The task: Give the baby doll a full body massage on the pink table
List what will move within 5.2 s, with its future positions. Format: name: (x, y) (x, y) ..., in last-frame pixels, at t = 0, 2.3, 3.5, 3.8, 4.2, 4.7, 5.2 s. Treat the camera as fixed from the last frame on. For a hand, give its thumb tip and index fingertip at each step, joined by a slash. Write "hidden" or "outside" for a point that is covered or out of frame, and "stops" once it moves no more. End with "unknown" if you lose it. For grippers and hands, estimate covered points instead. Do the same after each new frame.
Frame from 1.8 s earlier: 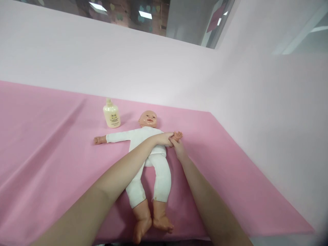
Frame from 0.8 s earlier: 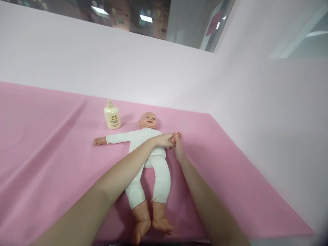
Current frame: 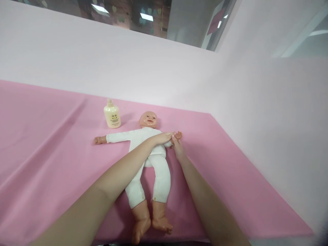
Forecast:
left hand: (180, 134)/(177, 139) (174, 146)/(177, 142) (176, 146)/(176, 140) (176, 145)/(176, 140) stops

